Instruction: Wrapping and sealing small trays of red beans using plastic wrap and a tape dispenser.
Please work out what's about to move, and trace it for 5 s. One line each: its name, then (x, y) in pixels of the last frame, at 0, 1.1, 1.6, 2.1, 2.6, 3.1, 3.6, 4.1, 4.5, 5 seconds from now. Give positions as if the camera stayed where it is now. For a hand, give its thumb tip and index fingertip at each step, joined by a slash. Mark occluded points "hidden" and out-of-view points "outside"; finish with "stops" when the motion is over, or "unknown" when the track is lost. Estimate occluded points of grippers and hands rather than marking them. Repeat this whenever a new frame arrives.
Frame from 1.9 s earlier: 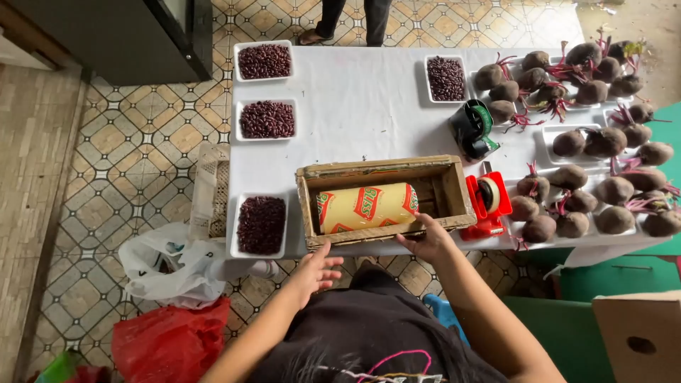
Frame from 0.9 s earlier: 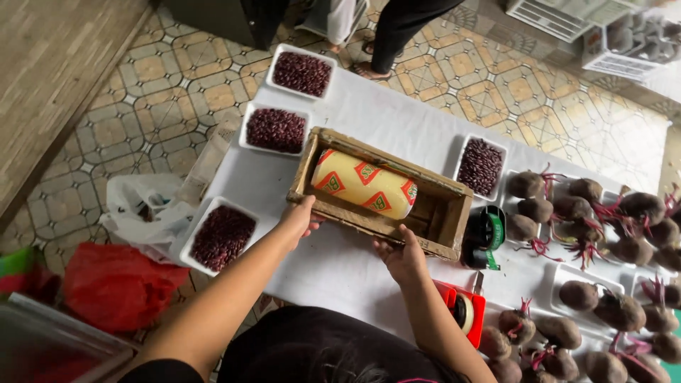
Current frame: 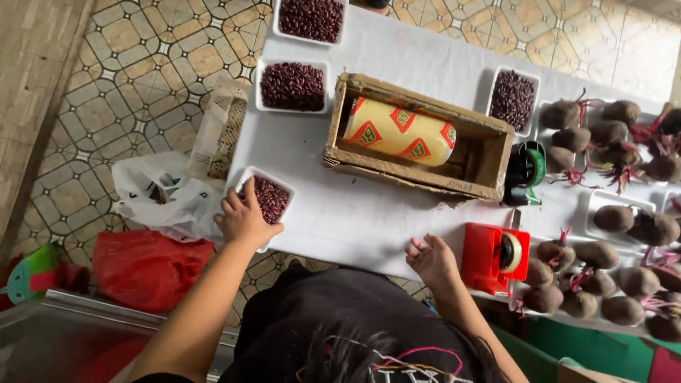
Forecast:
white tray of red beans: (262, 204) (378, 223) stops
left hand: (282, 227)/(248, 180) (343, 250)/(362, 192) (361, 246)/(364, 195) (347, 245)/(346, 200) (339, 218)/(336, 188) (349, 208)/(351, 189) (365, 226)/(368, 219) (365, 218)/(379, 201) (371, 223)/(379, 201) (369, 234)/(371, 198)
right hand: (428, 234)/(425, 238) (384, 249)/(405, 212) (400, 229)/(403, 218) (389, 213)/(387, 208) (453, 254)/(453, 257) (466, 370)/(459, 340) (407, 258)/(397, 242) (390, 236)/(392, 211) (379, 240)/(393, 210) (372, 237)/(386, 206)

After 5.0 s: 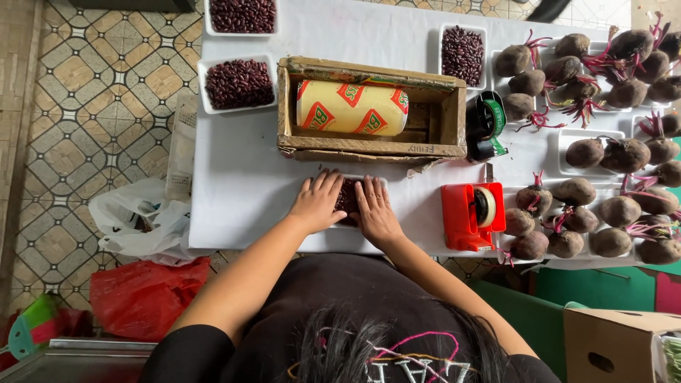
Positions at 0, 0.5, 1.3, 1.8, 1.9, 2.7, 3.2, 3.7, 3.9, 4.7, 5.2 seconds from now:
white tray of red beans: (238, 84) (238, 84) (238, 84) (238, 84) (238, 84) (233, 102) (243, 192) (245, 196) stops
left hand: (345, 214)/(341, 177) (337, 232)/(322, 180) (334, 235)/(320, 185) (292, 209)/(278, 180) (278, 184)/(271, 172) (203, 129)/(204, 120) (209, 215)/(208, 204) (241, 161)/(232, 164) (259, 162)/(240, 165) (109, 209)/(22, 210) (185, 253)/(184, 243)
right hand: (350, 216)/(357, 183) (343, 211)/(357, 179) (333, 210)/(337, 178) (338, 210)/(339, 177) (349, 207)/(350, 180) (440, 271)/(459, 254) (419, 229)/(428, 208) (434, 243)/(445, 224) (443, 256)/(455, 238) (402, 226)/(398, 224) (388, 211)/(389, 213)

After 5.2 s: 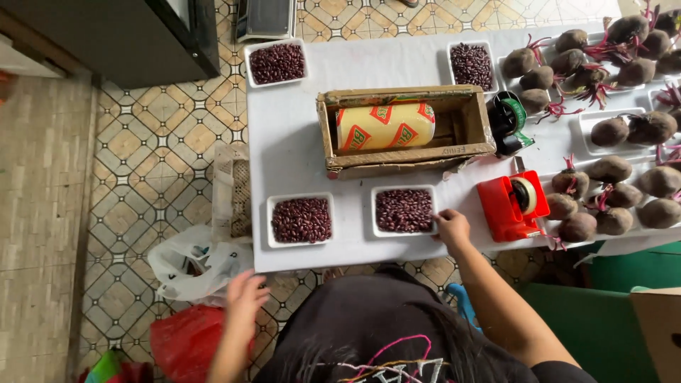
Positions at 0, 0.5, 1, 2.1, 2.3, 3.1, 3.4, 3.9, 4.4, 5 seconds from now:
white tray of red beans: (404, 211) (425, 211) (425, 211) (426, 212) (437, 212) stops
white tray of red beans: (301, 220) (302, 215) (293, 185) (273, 162) stops
left hand: (257, 278)/(253, 271) (311, 237)/(311, 239) (291, 216)/(280, 216) (365, 173)/(369, 156) (365, 173)/(369, 158) (358, 149)/(351, 132) (373, 138)/(371, 129) (376, 140)/(370, 141) (377, 142)/(369, 131) (375, 144)/(371, 132)
right hand: (433, 215)/(434, 217) (472, 199)/(472, 203) (464, 167)/(453, 144) (391, 230)/(393, 227) (402, 226)/(402, 227) (384, 129)/(385, 129) (386, 138)/(385, 123) (383, 141)/(393, 140) (382, 144)/(389, 131) (393, 149)/(398, 128)

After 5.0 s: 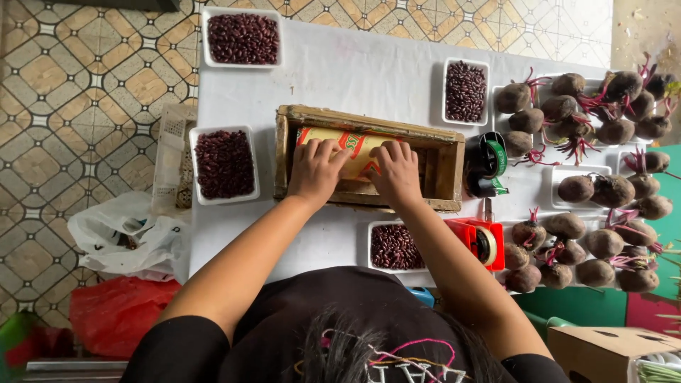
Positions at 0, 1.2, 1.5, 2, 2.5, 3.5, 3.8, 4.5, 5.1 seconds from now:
left hand: (346, 168)/(344, 156) (354, 151)/(354, 155) (355, 157)/(352, 156) (361, 149)/(359, 153) (358, 148)/(358, 151) (357, 150)/(349, 149) (378, 156)/(380, 153) (376, 137)/(382, 143) (375, 139)/(382, 146)
right hand: (366, 175)/(375, 156) (373, 161)/(376, 160) (372, 159)/(373, 161) (373, 157)/(376, 147) (373, 149)/(380, 151) (391, 150)/(391, 151) (393, 148)/(392, 145) (430, 263)/(432, 257) (424, 265)/(426, 255)

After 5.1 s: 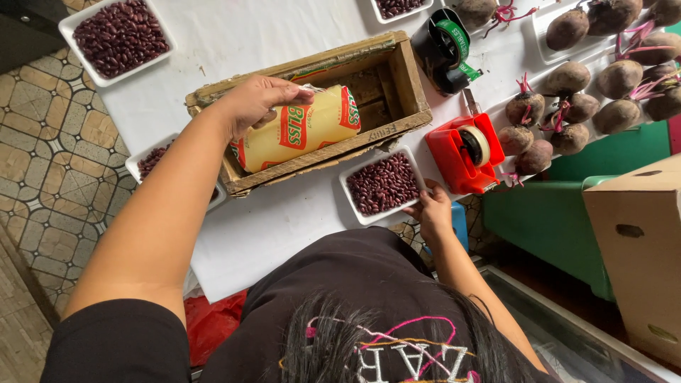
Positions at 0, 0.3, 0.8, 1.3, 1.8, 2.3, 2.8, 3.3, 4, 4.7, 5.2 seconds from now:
yellow roll of plastic wrap: (297, 128) (296, 128) (297, 120) (298, 124) (297, 121) (297, 122) (296, 121) (298, 114) stops
white tray of red beans: (383, 184) (396, 195) (324, 160) (313, 143) (309, 137) (307, 131) (307, 128) (301, 116) (296, 111) stops
left hand: (298, 90)/(310, 93) (291, 78)/(310, 84) (292, 52)/(309, 59) (291, 35)/(308, 42) (279, 15)/(302, 25) (273, 1)/(298, 12) (296, 29)/(318, 36) (348, 168)/(359, 152) (330, 151)/(343, 139) stops
right hand: (423, 191)/(422, 180) (438, 199)/(438, 191) (373, 162)/(372, 153) (362, 148)/(359, 140) (359, 145)/(356, 136) (358, 139)/(354, 132) (358, 136)/(354, 128) (351, 124)/(349, 111) (369, 105)/(364, 102) (381, 122)/(383, 127) (368, 122)/(370, 125)

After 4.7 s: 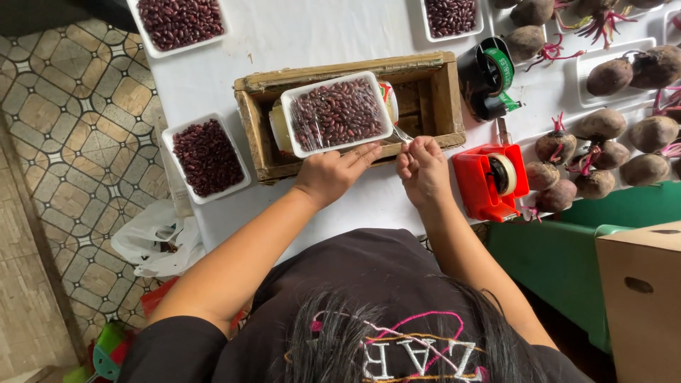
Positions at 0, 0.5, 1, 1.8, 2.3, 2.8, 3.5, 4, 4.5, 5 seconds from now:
white tray of red beans: (336, 114) (336, 115) (335, 114) (333, 112) (335, 111) (334, 112) (335, 113) (337, 117) (332, 49) (326, 21)
left hand: (363, 155)/(379, 147) (359, 156)/(377, 148) (349, 158)/(357, 152) (349, 158)/(348, 159) (293, 171)/(301, 169) (304, 155)/(293, 156) (297, 141)/(301, 136) (294, 137)/(304, 131) (285, 77)/(295, 73) (279, 51)/(292, 43)
right hand: (415, 139)/(416, 143) (403, 137)/(404, 140) (396, 123)/(389, 121) (382, 113)/(372, 109) (383, 115)/(375, 104) (385, 116)/(378, 105) (386, 119)/(382, 103) (388, 126)/(384, 107) (383, 63)/(385, 37) (379, 35)/(377, 10)

